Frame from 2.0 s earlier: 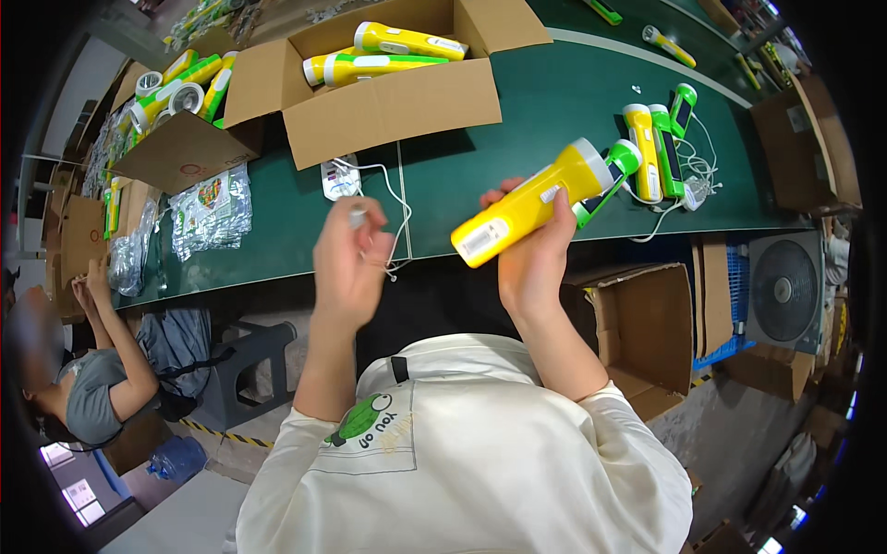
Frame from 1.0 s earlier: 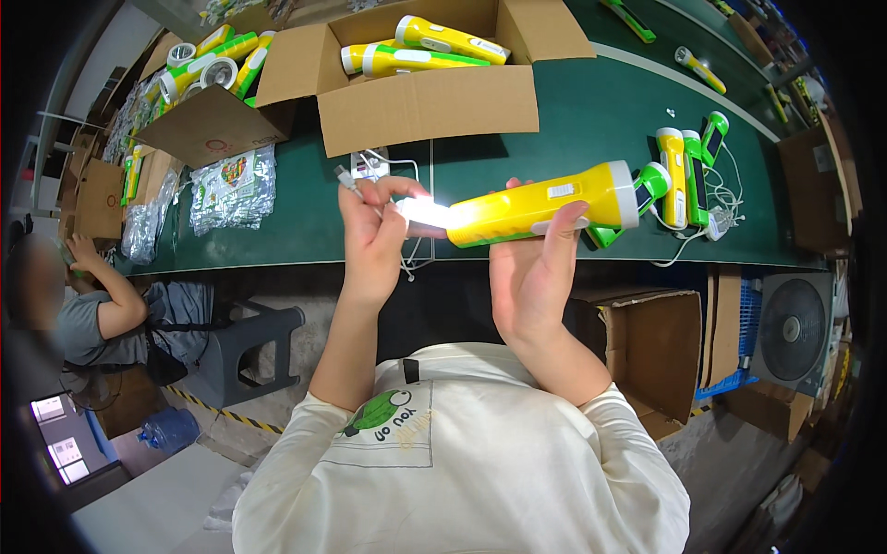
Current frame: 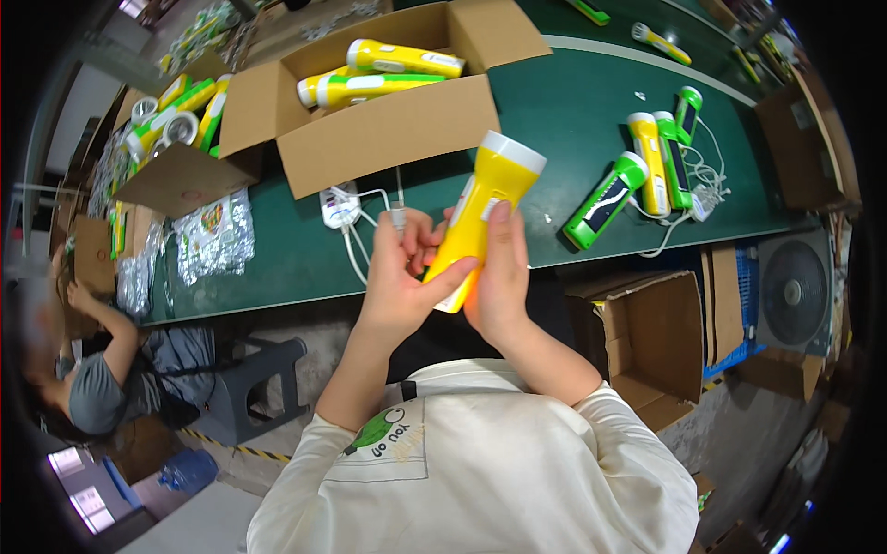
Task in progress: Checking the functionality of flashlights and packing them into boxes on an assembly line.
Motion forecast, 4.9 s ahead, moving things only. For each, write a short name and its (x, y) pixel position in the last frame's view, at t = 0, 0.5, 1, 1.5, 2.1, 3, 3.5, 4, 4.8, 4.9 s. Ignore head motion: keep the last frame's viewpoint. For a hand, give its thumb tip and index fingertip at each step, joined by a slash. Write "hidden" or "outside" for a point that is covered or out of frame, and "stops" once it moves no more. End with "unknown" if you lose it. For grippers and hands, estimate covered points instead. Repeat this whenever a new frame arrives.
yellow and green flashlight: (481, 222) (462, 255) (455, 274) (452, 278) (443, 268) (376, 56) stops
yellow and green flashlight: (661, 43) (661, 43) (661, 43) (661, 43) (661, 43) (661, 43) (645, 43) (626, 12) (471, 260) (468, 256)
white charging cable: (399, 224) (416, 245) (413, 264) (412, 264) (407, 248) (321, 243) (311, 252) (308, 248) (306, 234) (302, 233)
left hand: (467, 263)/(418, 237) (425, 243)/(431, 269) (424, 264)/(410, 291) (422, 264)/(399, 291) (414, 246)/(416, 273) (308, 232)/(329, 252) (296, 241)/(321, 265) (295, 238)/(322, 262) (292, 224)/(315, 244) (289, 223)/(313, 242)
right hand: (508, 205)/(473, 197) (499, 216)/(440, 243) (487, 231)/(441, 266) (478, 236)/(438, 261) (468, 221)/(430, 248) (379, 63)/(383, 40) (635, 44)/(637, 24) (626, 17)/outside (488, 209)/(443, 224) (482, 205)/(438, 220)

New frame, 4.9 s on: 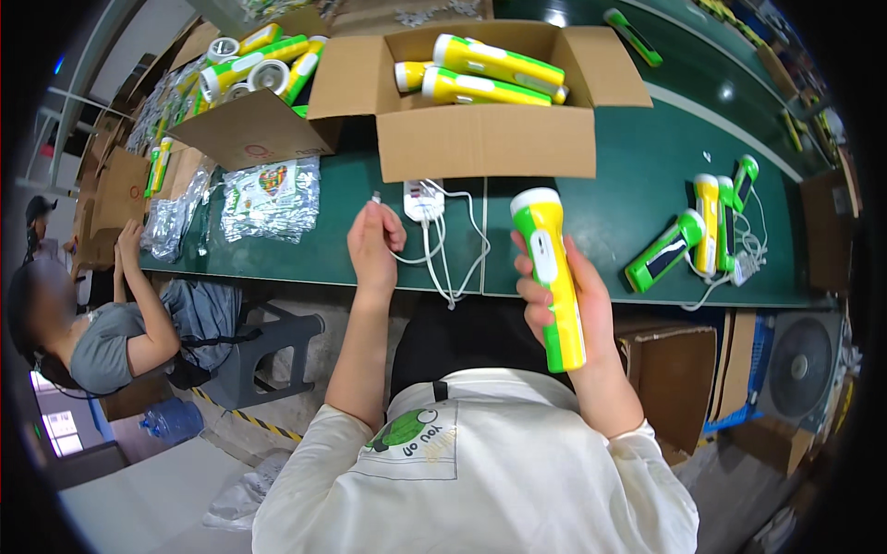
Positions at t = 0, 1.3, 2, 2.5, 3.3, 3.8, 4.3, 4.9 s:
yellow and green flashlight: (550, 280) (566, 278) (586, 261) (594, 247) (540, 225) (534, 245) (500, 262) (500, 277)
white charging cable: (380, 216) (478, 218) (399, 239) (426, 258) (485, 214) (472, 211) (454, 243) (459, 255)
left hand: (369, 202)/(388, 228) (524, 273)/(487, 247) (430, 261)/(417, 247) (446, 258)/(443, 228) (541, 287)/(488, 237) (510, 247)/(475, 243) (450, 246)/(461, 273) (458, 254)/(464, 282)
right hand: (575, 235)/(533, 240) (551, 292)/(582, 230) (637, 273)/(618, 219) (636, 248)/(616, 210) (558, 208)/(543, 190) (567, 215)/(537, 201) (526, 226)/(483, 245) (529, 233)/(481, 259)

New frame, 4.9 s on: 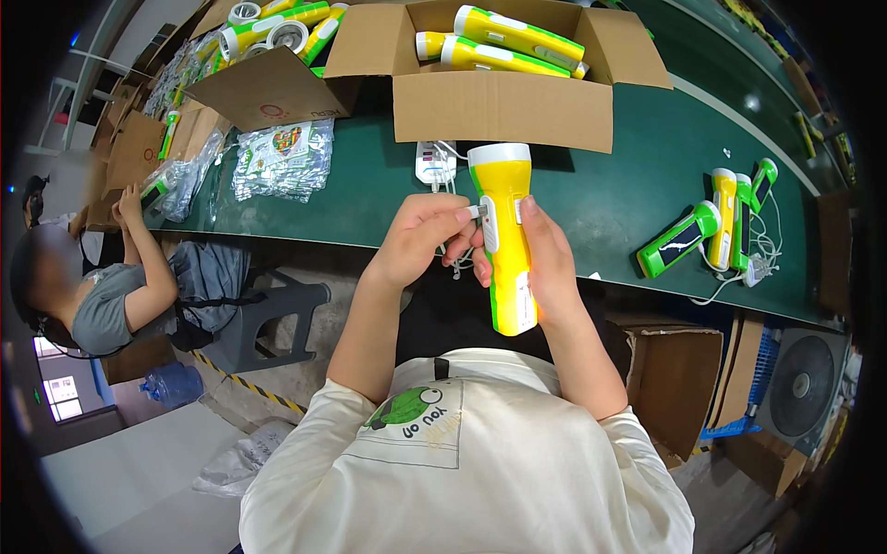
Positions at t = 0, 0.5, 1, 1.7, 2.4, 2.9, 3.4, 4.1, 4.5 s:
yellow and green flashlight: (506, 238) (495, 229) (517, 235) (513, 228) (517, 235) (540, 215) (461, 44) (468, 65) (468, 65)
white charging cable: (466, 213) (454, 210) (481, 217) (477, 205) (481, 207) (476, 207) (404, 179) (422, 189) (417, 191)
left hand: (464, 211)/(468, 242) (456, 214)/(451, 241) (486, 212)/(479, 239) (479, 201)/(476, 220) (484, 199)/(480, 219) (470, 198)/(467, 210) (385, 166)/(405, 186) (409, 177)/(424, 200) (407, 181)/(421, 202)
right hand: (538, 193)/(488, 218) (525, 197)/(484, 200) (533, 196)/(507, 204) (533, 187)/(501, 198) (541, 191)/(500, 203) (571, 178)/(545, 176) (460, 59)/(462, 33) (613, 25)/(621, 11) (602, 29)/(610, 19)

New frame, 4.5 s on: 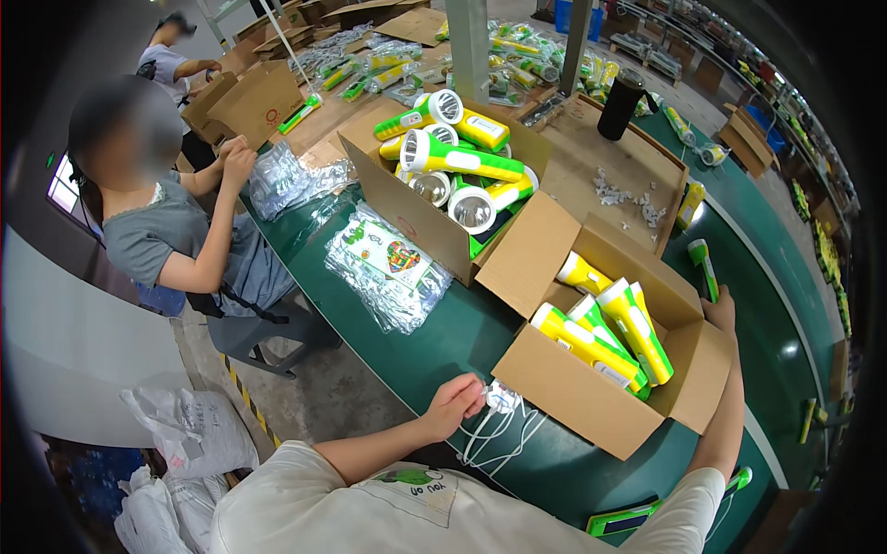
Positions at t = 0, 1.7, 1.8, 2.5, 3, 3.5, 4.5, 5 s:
yellow and green flashlight: (704, 270) outside (503, 553) (530, 544) (530, 530) (521, 542) (503, 547) (501, 536)
white charging cable: (478, 393) (480, 378) (481, 379) (470, 391) (518, 436) (514, 424) (524, 434) (505, 422)
left hand: (477, 382)/(475, 402) (477, 364)/(478, 382) (477, 365)/(478, 383) (464, 379)/(466, 392) (533, 478)/(507, 445) (530, 466)/(512, 437) (527, 468)/(515, 442) (507, 450)/(504, 429)
right hand: (705, 299)/(717, 291) (568, 505)/(540, 481) (566, 506)/(540, 484) (572, 483)/(543, 473) (598, 462)/(577, 434) (578, 483)/(596, 454) (571, 484)/(589, 453) (571, 476)/(586, 441)

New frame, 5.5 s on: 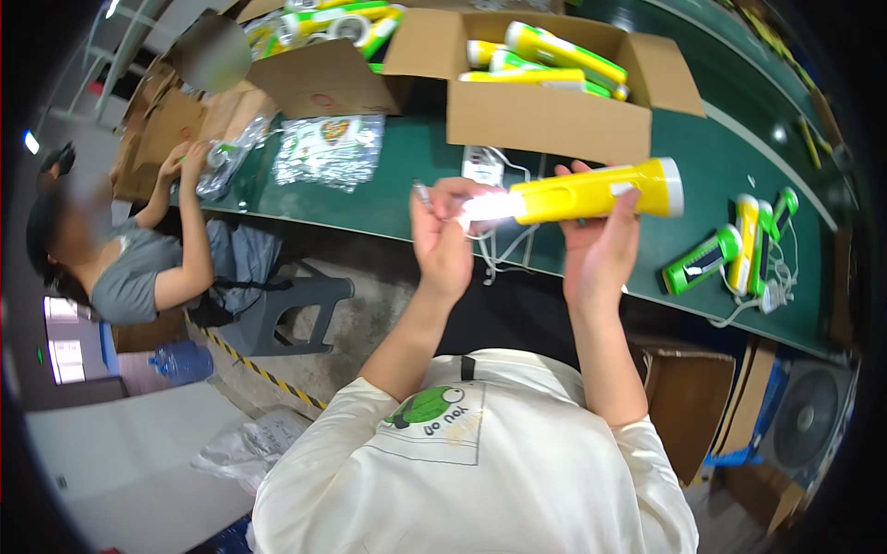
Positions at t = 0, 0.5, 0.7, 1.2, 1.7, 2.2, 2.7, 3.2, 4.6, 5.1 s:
yellow and green flashlight: (596, 193) (606, 209) (608, 215) (602, 205) (583, 204) (563, 225) (549, 233) (556, 244) (551, 242) (544, 19)
white charging cable: (430, 202) (426, 217) (432, 206) (446, 199) (480, 203) (514, 210) (520, 209) (527, 226) (520, 214) (441, 182)
left hand: (467, 209)/(449, 206) (468, 218)/(444, 220) (467, 211)/(448, 207) (471, 211)/(458, 201) (544, 242)/(501, 198) (552, 240)/(520, 216) (528, 212)/(523, 232) (533, 225)/(529, 245) (513, 206)/(511, 228) (436, 174)/(450, 194)
right hand: (642, 193)/(611, 169) (658, 218)/(618, 177) (647, 220)/(626, 180) (633, 203)/(625, 177) (599, 205)/(590, 181) (604, 200)/(559, 196) (589, 196)/(531, 210) (586, 212)/(543, 220) (589, 206)/(550, 216) (527, 50)/outside

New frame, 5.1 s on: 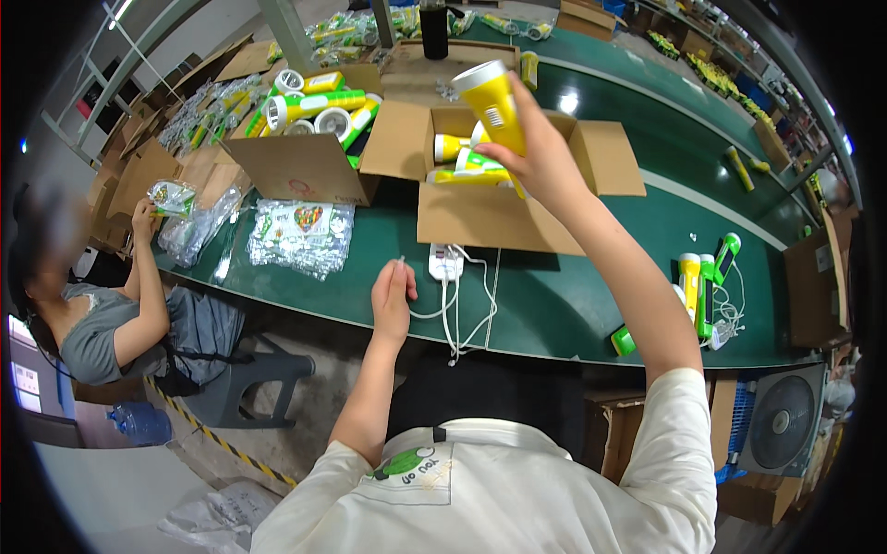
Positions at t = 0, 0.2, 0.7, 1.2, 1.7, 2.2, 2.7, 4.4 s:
yellow and green flashlight: (499, 122) (469, 123) (472, 152) stops
yellow and green flashlight: (528, 69) (528, 69) (518, 58) (532, 72) (564, 72) (577, 176) (539, 316) (545, 330)
white charging cable: (402, 273) (407, 277) (429, 288) (436, 296) (437, 287) (425, 278) (425, 272) (414, 279)
left hand: (397, 265)/(410, 283) (401, 268)/(412, 289) (432, 281)/(422, 300) (438, 292)/(426, 308) (441, 281)/(430, 299) (433, 272)/(423, 291) (431, 266)/(422, 285) (415, 270)/(407, 295)
right hand: (482, 151)/(517, 77) (460, 152)/(462, 92) (511, 66)/(520, 65) (529, 90)/(531, 80) (572, 62)/(575, 70) (604, 182)/(558, 195) (571, 292)/(523, 308) (566, 298)/(533, 297)

